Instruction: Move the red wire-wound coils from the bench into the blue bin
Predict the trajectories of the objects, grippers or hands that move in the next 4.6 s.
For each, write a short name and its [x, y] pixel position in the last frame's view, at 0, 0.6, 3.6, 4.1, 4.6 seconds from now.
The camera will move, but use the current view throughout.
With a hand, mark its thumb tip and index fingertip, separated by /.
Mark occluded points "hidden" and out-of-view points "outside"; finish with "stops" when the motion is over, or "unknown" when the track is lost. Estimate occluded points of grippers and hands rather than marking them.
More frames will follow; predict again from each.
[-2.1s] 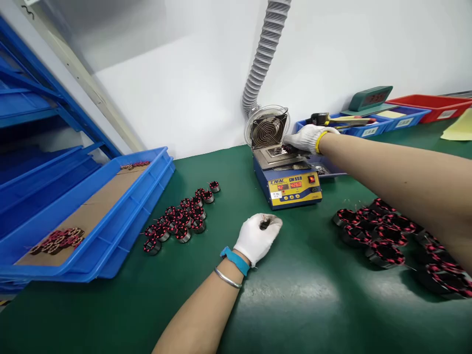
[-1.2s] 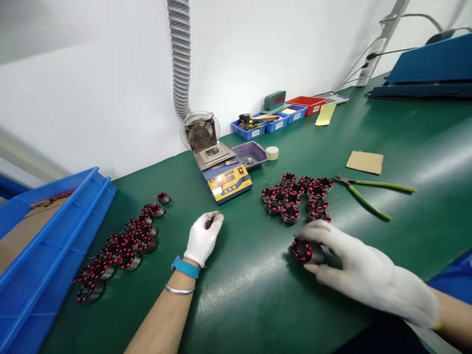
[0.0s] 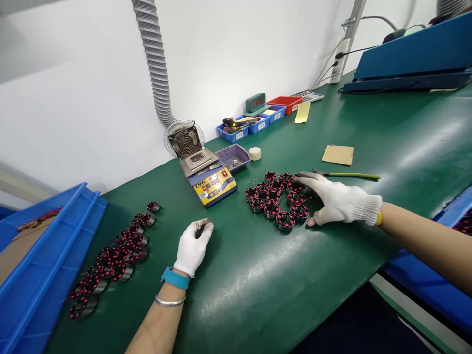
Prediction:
bunch of red wire-wound coils: [298, 202] [295, 200] outside stops
right hand: [305, 217]/[292, 177] [285, 217]/[285, 186] outside outside [315, 211]/[306, 186]

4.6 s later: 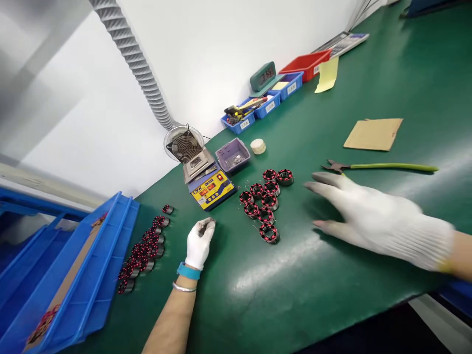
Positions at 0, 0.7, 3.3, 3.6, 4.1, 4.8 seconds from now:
bunch of red wire-wound coils: [274, 189] [270, 187] hidden outside outside hidden
left hand: [215, 222]/[213, 221] [222, 231]/[223, 228] unknown
right hand: [320, 219]/[311, 188] [264, 206]/[267, 176] unknown

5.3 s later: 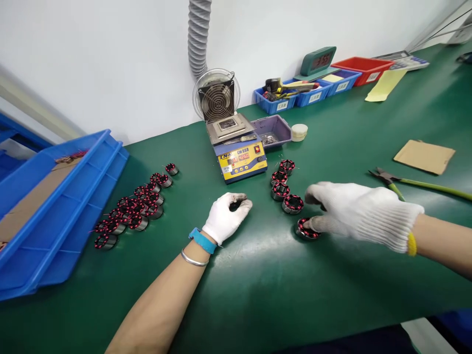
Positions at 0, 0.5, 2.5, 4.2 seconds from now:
right hand: [306, 219]/[310, 209] [305, 219]/[295, 209] [347, 193]/[337, 174] [288, 174]/[289, 168]

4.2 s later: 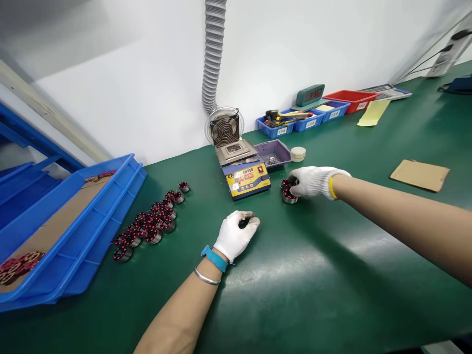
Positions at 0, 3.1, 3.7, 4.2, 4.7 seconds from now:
red wire-wound coil: [184, 187] [199, 212] [213, 239] stops
cluster of red wire-wound coils: [149, 224] [139, 227] [156, 228] [174, 243] [174, 243]
left hand: [256, 220]/[254, 216] [199, 210]/[196, 201] [160, 206]/[162, 205] [130, 220]/[137, 220] [138, 273]/[131, 264]

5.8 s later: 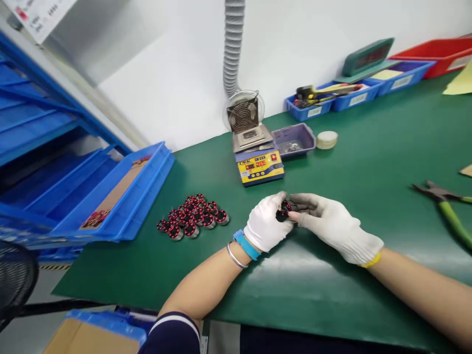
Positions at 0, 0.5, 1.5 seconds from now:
red wire-wound coil: [285, 209] [294, 205] [295, 201]
left hand: [291, 216]/[286, 193] [284, 215]/[287, 215] [281, 200]/[276, 214]
right hand: [286, 212]/[286, 199] [290, 209]/[292, 191] [295, 206]/[295, 187]

